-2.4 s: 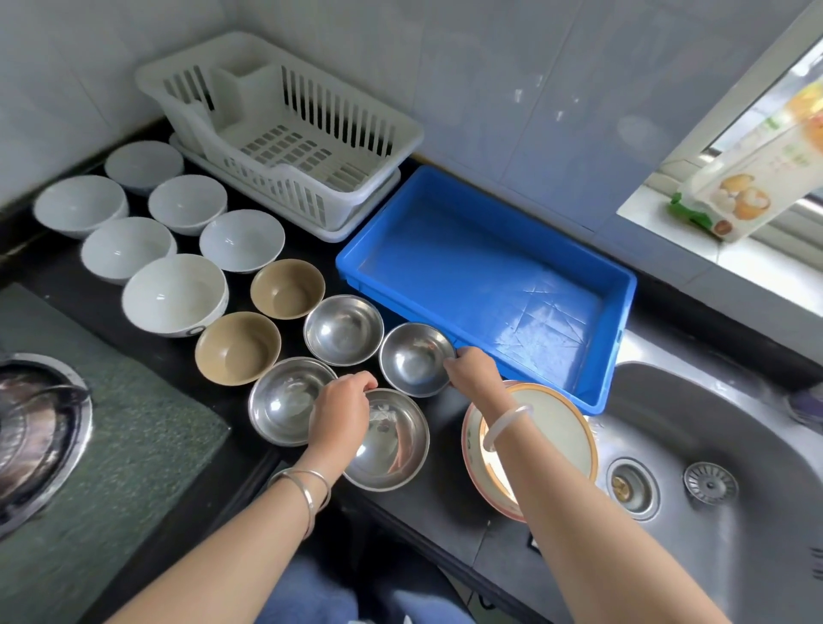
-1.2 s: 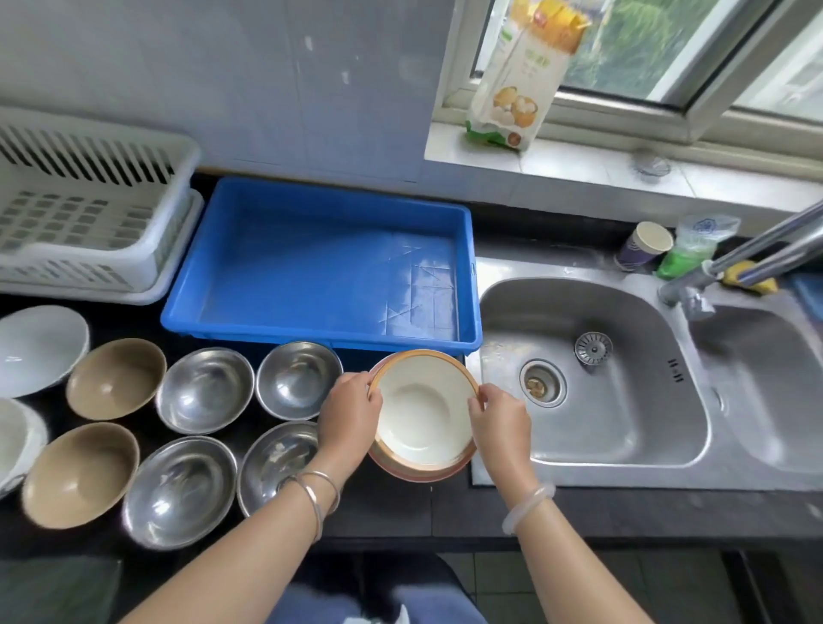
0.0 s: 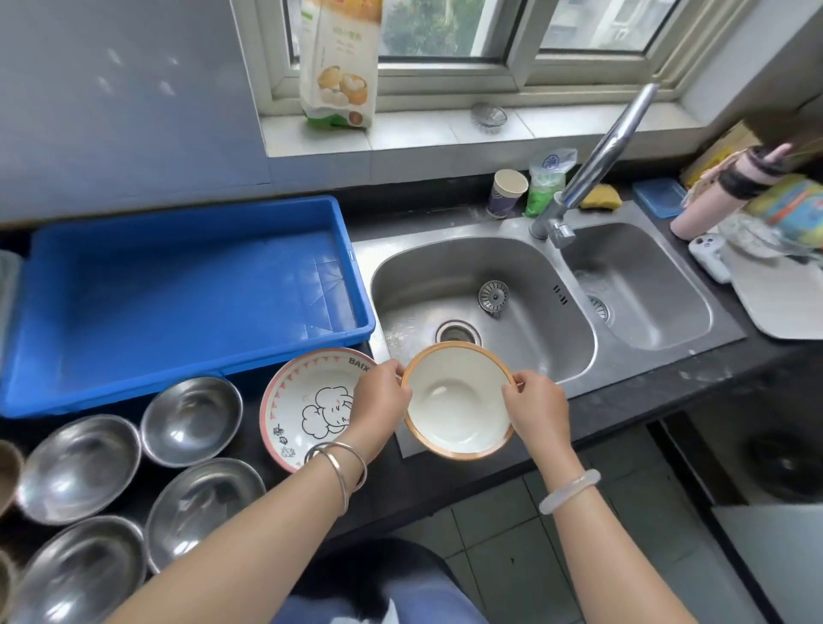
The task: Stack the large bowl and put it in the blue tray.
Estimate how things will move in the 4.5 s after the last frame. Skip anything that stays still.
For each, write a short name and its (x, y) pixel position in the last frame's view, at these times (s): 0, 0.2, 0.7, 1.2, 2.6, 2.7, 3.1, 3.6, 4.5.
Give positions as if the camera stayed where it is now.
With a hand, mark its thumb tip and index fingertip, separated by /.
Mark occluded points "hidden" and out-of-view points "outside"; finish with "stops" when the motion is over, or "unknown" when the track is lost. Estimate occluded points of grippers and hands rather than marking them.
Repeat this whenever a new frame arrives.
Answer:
large pink-rimmed elephant bowl: (319, 410) (319, 410) (319, 410) (319, 410) (282, 385) (259, 366) (155, 299) (132, 305) (112, 296)
left hand: (403, 383)/(408, 378) (405, 389)/(412, 388) (405, 398)/(408, 383) (360, 389)/(361, 369) (203, 397)/(206, 384) (180, 377)/(181, 368) (89, 313)/(97, 301) (72, 328)/(93, 308) (87, 337)/(99, 333)
right hand: (512, 385)/(507, 394) (507, 393)/(503, 403) (499, 397)/(495, 395) (480, 371)/(474, 354) (335, 330)/(328, 333) (319, 315)/(312, 316) (246, 276)/(236, 271) (210, 283)/(208, 282) (188, 302)/(189, 288)

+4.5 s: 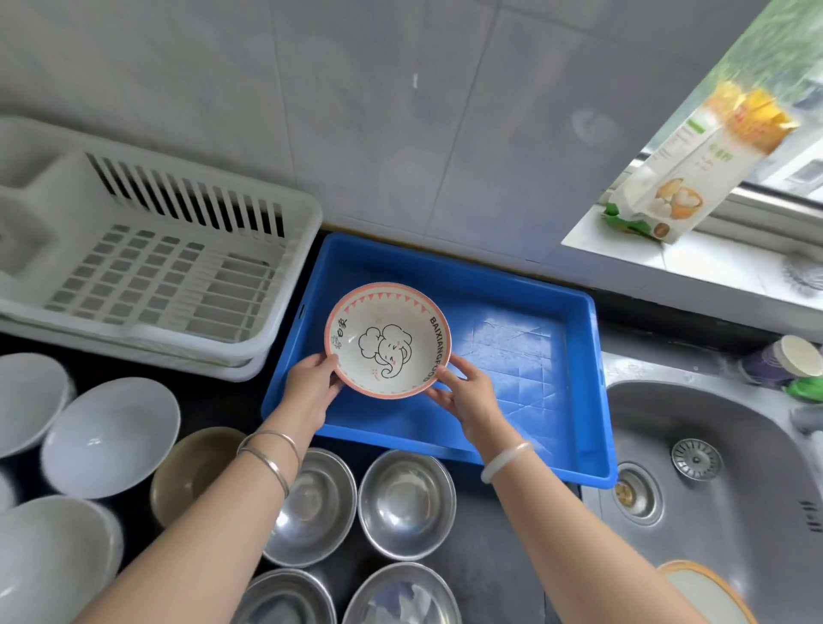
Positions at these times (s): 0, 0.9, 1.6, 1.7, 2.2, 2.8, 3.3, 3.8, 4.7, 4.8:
large cream bowl with orange rim: (707, 596) (707, 596) (707, 596) (707, 596) outside (624, 533) (493, 385) (398, 292) (375, 293) (377, 294)
large pink-rimmed elephant bowl: (387, 341) (375, 304) (388, 345) stops
left hand: (337, 360)/(340, 353) (339, 336)/(345, 328) (504, 449)/(505, 429) (562, 496)/(558, 473) (650, 614)/(645, 576) (581, 510)/(586, 499) (438, 370)/(440, 366) (350, 301)/(350, 275) (333, 310)/(332, 288) (335, 314)/(333, 291)
right hand: (437, 367)/(439, 350) (420, 331)/(420, 324) (569, 453)/(553, 446) (622, 498)/(609, 485) outside (705, 565)/(689, 532) (560, 391)/(551, 372) (449, 302)/(445, 289) (424, 298)/(419, 297) (425, 300)/(420, 295)

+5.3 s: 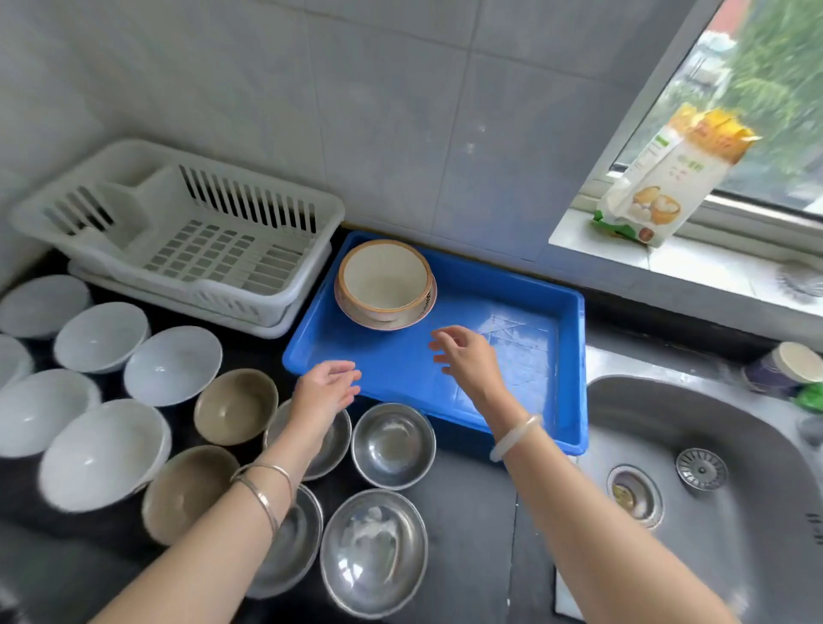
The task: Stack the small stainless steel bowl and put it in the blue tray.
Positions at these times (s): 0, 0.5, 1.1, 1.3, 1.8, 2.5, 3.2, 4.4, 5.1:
small stainless steel bowl: (392, 445) (392, 445) (414, 453) (428, 472) (403, 502) (402, 495) (463, 358) (472, 323) (473, 298)
small stainless steel bowl: (374, 552) (374, 552) (388, 535) (396, 519) (392, 507) (401, 500) (462, 364) (471, 330) (471, 304)
left hand: (350, 373)/(353, 366) (340, 512)/(353, 484) (359, 499)/(364, 486) (363, 480)/(367, 468) (357, 483)/(360, 469) (363, 478)/(363, 464) (422, 349)/(425, 342) (446, 334)/(451, 329) (450, 317)/(450, 308)
right hand: (439, 335)/(428, 336) (430, 455)/(431, 466) (460, 462)/(457, 476) (476, 469)/(468, 480) (446, 495)/(443, 499) (435, 482)/(440, 482) (509, 352)/(495, 356) (497, 346)/(496, 340) (493, 324)/(491, 318)

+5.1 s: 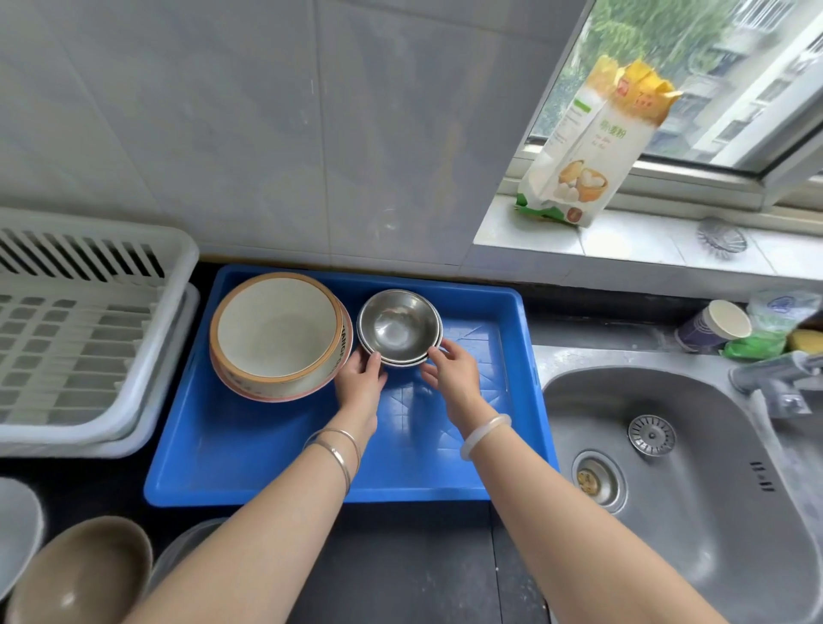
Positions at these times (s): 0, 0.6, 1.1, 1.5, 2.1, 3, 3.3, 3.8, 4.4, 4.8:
small stainless steel bowl: (399, 324) (403, 359) stops
small stainless steel bowl: (399, 331) (404, 364) stops
small stainless steel bowl: (186, 547) (186, 547) (186, 547) (229, 557) (289, 553) (289, 607) (293, 600) (303, 541) (406, 338) (407, 313)
small stainless steel bowl: outside outside outside outside outside outside outside (268, 613) (405, 349) (408, 318)
left hand: (376, 355)/(375, 341) (368, 396)/(368, 381) outside/(172, 623) outside outside outside outside/(226, 611) (229, 568)/(237, 539) (357, 347)/(356, 332) (371, 325)/(368, 310)
right hand: (429, 351)/(425, 341) (440, 383)/(430, 401) (295, 550)/(303, 567) (281, 566)/(270, 581) (349, 563)/(335, 575) (336, 601)/(331, 593) (330, 594)/(330, 568) (344, 532)/(332, 532) (445, 338)/(439, 336) (444, 319)/(435, 322)

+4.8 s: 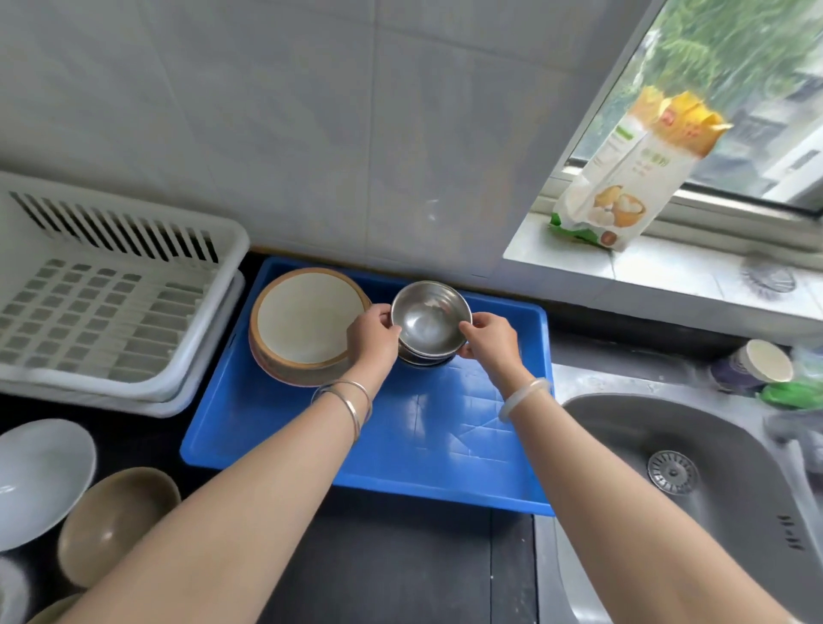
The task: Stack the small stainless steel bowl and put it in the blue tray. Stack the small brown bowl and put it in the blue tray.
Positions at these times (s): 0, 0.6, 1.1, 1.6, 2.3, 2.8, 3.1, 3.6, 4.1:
small brown bowl: (116, 522) (116, 522) (116, 522) (116, 522) (124, 531) outside outside (170, 557) (427, 413)
small brown bowl: (54, 610) (54, 610) (54, 610) (54, 610) outside (141, 619) (147, 619) (189, 542) (426, 411)
left hand: (395, 325)/(395, 311) (406, 341)/(389, 315) (380, 383)/(382, 368) (160, 587)/(161, 559) outside outside outside (111, 599)/(103, 571) (393, 425)/(389, 410)
right hand: (466, 328)/(457, 329) (462, 335)/(455, 331) (460, 370)/(447, 382) (282, 503)/(267, 520) (185, 515)/(172, 511) (170, 588)/(164, 578) (177, 588)/(173, 560) (231, 521)/(226, 498) (465, 429)/(457, 400)

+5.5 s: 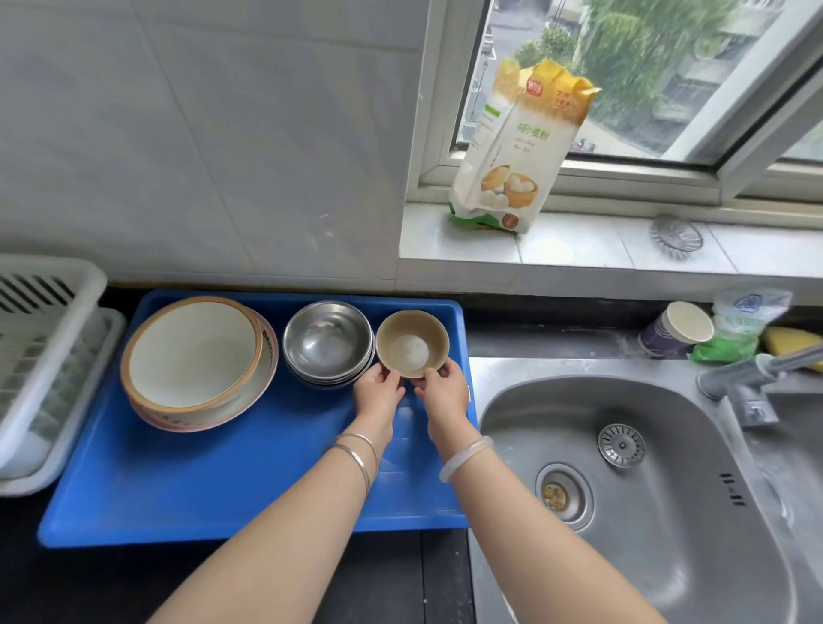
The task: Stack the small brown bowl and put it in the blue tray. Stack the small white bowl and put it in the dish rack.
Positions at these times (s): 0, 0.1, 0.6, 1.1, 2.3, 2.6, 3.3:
left hand: (397, 375)/(401, 358) (398, 375)/(403, 360) (353, 410)/(356, 393) outside outside outside outside
right hand: (429, 375)/(428, 359) (428, 374)/(421, 359) (412, 398)/(402, 391) (103, 548)/(106, 549) outside outside outside

